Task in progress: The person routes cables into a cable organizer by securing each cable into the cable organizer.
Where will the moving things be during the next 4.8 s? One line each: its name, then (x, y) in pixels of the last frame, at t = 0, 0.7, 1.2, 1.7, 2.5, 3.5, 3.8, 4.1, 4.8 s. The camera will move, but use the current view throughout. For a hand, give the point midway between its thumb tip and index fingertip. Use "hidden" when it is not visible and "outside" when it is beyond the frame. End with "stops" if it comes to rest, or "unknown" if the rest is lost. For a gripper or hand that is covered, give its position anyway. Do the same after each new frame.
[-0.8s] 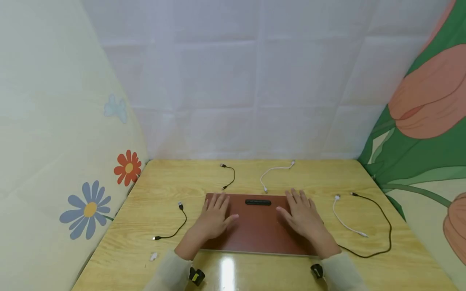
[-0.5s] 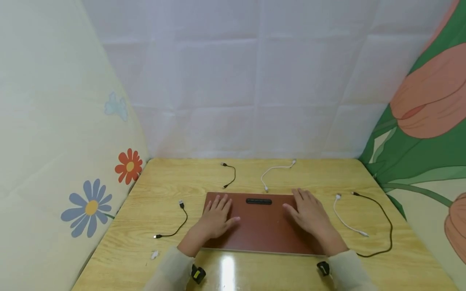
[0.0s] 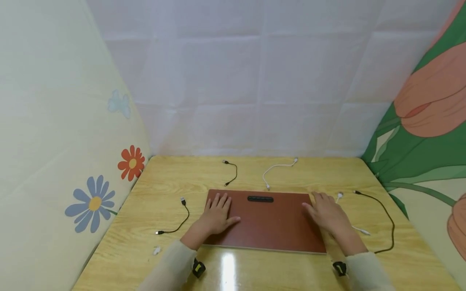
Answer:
long black cable: (391, 248) (391, 248) (390, 248) (391, 249) (374, 235) (327, 240) (320, 238) (315, 234) (309, 232)
right hand: (311, 200) (324, 214) (326, 219) (327, 220) (312, 215) (287, 209) (283, 206) (279, 202) (275, 199)

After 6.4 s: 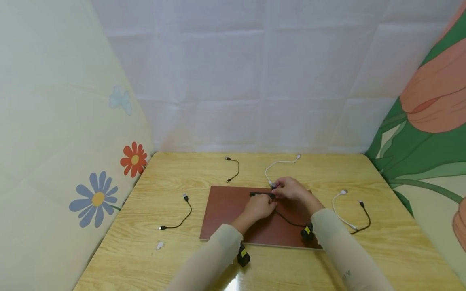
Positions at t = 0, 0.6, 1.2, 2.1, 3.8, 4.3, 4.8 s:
long black cable: (307, 226) (303, 226) (301, 223) (300, 229) (313, 240) stops
short white cable: (337, 214) (337, 214) (337, 214) (337, 214) (332, 211) (338, 208) (329, 204)
left hand: (275, 209) (275, 209) (275, 209) (276, 209) (236, 203) unknown
right hand: (275, 192) (275, 192) (275, 192) (276, 189) (349, 196) (347, 197) (338, 176)

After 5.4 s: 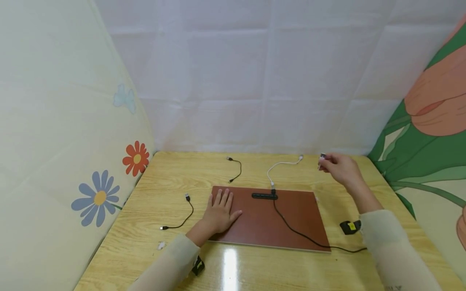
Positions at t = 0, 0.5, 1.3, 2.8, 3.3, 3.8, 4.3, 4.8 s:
short white cable: (317, 181) (299, 180) (271, 195) (266, 211) (269, 214) stops
right hand: (323, 162) (306, 161) (275, 174) (271, 187) (271, 192) stops

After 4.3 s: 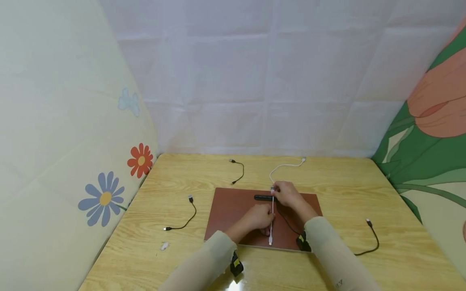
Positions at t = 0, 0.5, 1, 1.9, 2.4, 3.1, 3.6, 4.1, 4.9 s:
left hand: (277, 221) (277, 221) (276, 222) (274, 221) (277, 223) (278, 228) (278, 239) (260, 219) (252, 205)
right hand: (275, 193) (275, 194) (274, 194) (274, 194) (275, 193) (277, 194) (286, 188) (286, 185) (279, 187)

